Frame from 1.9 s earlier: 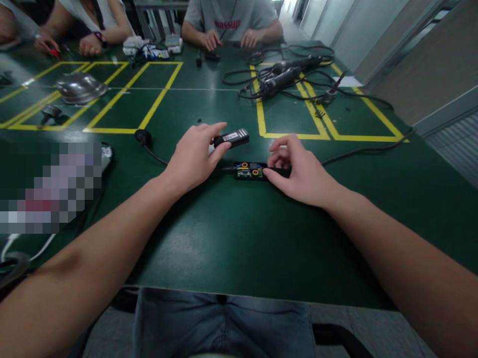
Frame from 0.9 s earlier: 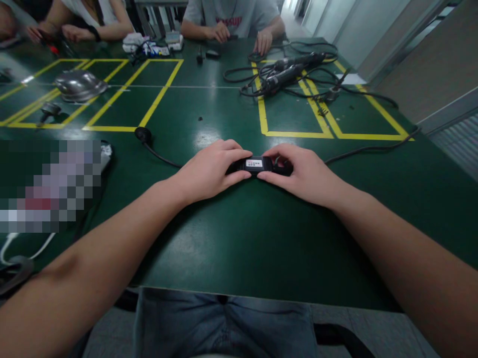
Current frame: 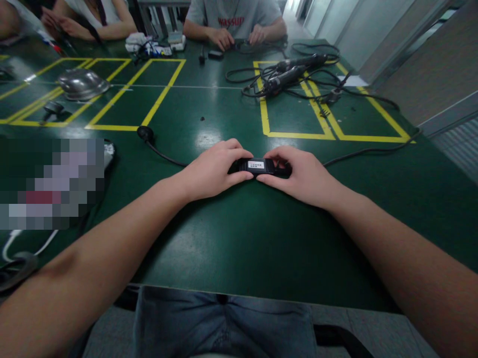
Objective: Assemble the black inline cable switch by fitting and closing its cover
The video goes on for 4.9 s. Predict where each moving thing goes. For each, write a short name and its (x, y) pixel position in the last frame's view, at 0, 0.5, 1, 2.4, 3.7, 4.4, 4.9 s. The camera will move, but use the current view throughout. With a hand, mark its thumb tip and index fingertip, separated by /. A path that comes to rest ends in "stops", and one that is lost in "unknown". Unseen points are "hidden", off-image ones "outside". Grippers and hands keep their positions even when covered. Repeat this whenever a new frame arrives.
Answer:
black switch cover with white label: (256, 166) (237, 147) (225, 147) (226, 145) (226, 145) (226, 147) (252, 161)
left hand: (249, 175)/(252, 163) (234, 153)/(233, 144) (227, 149)/(226, 143) (239, 171)/(236, 170) (236, 167)/(233, 172) (229, 154)/(234, 145) (249, 168)/(258, 159)
right hand: (258, 178)/(262, 167) (263, 172)/(268, 168) (264, 172)/(266, 171) (264, 172)/(266, 173) (265, 170)/(268, 171) (268, 169)/(269, 174) (266, 175)/(264, 139)

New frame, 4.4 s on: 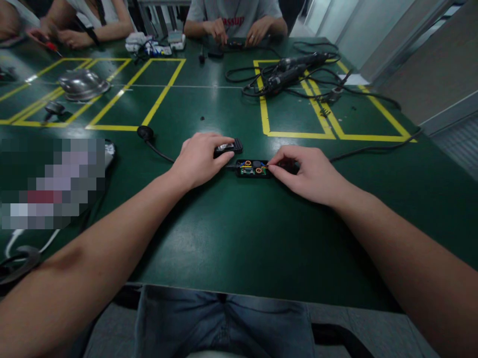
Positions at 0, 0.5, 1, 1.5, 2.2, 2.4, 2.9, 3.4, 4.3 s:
black switch cover with white label: (226, 147) (251, 161) (252, 165) (252, 165) (253, 162) (255, 161) (254, 163) stops
left hand: (229, 154)/(234, 146) (249, 168)/(258, 159) (248, 175)/(255, 159) (250, 173)/(256, 160) (254, 172)/(257, 157) (256, 170)/(259, 154) (253, 174)/(261, 159) stops
right hand: (268, 169)/(269, 174) (266, 176)/(264, 140) (258, 174)/(258, 166) (257, 175)/(258, 165) (260, 174)/(257, 163) (262, 173)/(259, 161) (262, 174)/(261, 166) (260, 175)/(261, 167) (259, 178)/(257, 168)

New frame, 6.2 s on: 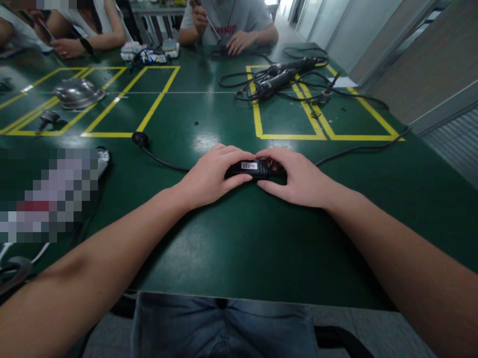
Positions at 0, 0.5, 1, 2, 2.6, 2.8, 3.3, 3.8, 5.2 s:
black switch cover with white label: (249, 167) (250, 168) (250, 168) (227, 152) (225, 150) (225, 150) (225, 150) (225, 150) (246, 170)
left hand: (250, 177)/(255, 162) (248, 179)/(253, 166) (249, 180)/(254, 166) (228, 158)/(230, 149) (233, 170)/(230, 174) (232, 174)/(229, 176) (235, 174)/(231, 175) (230, 173)/(228, 177) (246, 181)/(256, 168)
right hand: (257, 184)/(250, 165) (252, 181)/(249, 169) (252, 181)/(251, 171) (255, 177)/(259, 165) (259, 175)/(264, 174) (258, 175)/(264, 174) (258, 174)/(264, 174) (262, 173)/(268, 175) (251, 180)/(252, 172)

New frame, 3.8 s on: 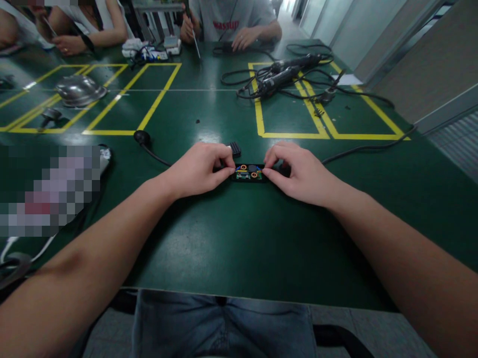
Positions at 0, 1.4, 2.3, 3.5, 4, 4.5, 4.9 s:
black switch cover with white label: (226, 148) (248, 168) (249, 165) (251, 169) stops
left hand: (231, 171)/(229, 175) (247, 179)/(257, 166) (249, 174)/(257, 160) (247, 179)/(252, 164) stops
right hand: (264, 171)/(270, 173) (252, 178)/(253, 170) (254, 176)/(254, 167) (257, 179)/(260, 170) stops

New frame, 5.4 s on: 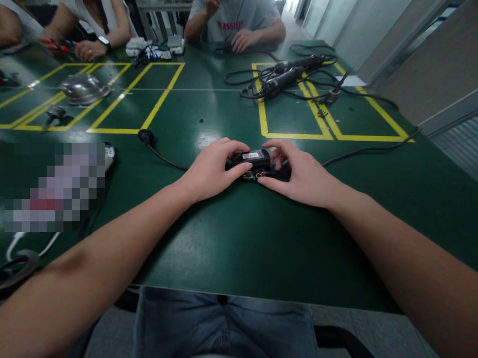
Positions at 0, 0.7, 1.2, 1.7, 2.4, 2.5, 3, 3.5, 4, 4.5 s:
black switch cover with white label: (252, 157) (230, 148) stops
left hand: (247, 164)/(248, 155) (235, 174)/(237, 172) (234, 175)/(235, 173) (235, 173)/(236, 173) (234, 174)/(236, 173) (234, 175)/(235, 174) (233, 174)/(235, 173) (239, 177)/(237, 172) (235, 172)/(233, 173) (236, 173)/(238, 176)
right hand: (258, 180)/(259, 152) (275, 183)/(273, 170) (270, 179)/(271, 171) (273, 179)/(273, 171) (274, 181)/(274, 173) (274, 181)/(274, 173) (273, 181)/(274, 174) (268, 176)/(270, 172) (270, 172)/(275, 173) (269, 173)/(271, 175)

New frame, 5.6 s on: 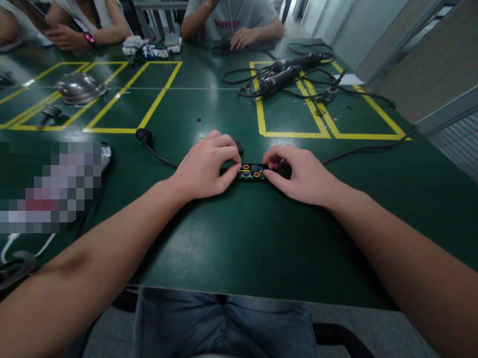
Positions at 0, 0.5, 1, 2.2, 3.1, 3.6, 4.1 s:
black switch cover with white label: (232, 146) (229, 152) (227, 153) (249, 171) stops
left hand: (239, 165)/(237, 169) (234, 159)/(239, 150) (229, 157)/(234, 151) (250, 180)/(256, 167) (248, 180)/(259, 169) (245, 181)/(257, 164) (244, 180)/(251, 166)
right hand: (264, 173)/(263, 170) (255, 173)/(246, 174) (254, 177)/(242, 171) (253, 182)/(252, 171) (257, 181)/(254, 170) (254, 181)/(250, 169) (253, 181)/(248, 169)

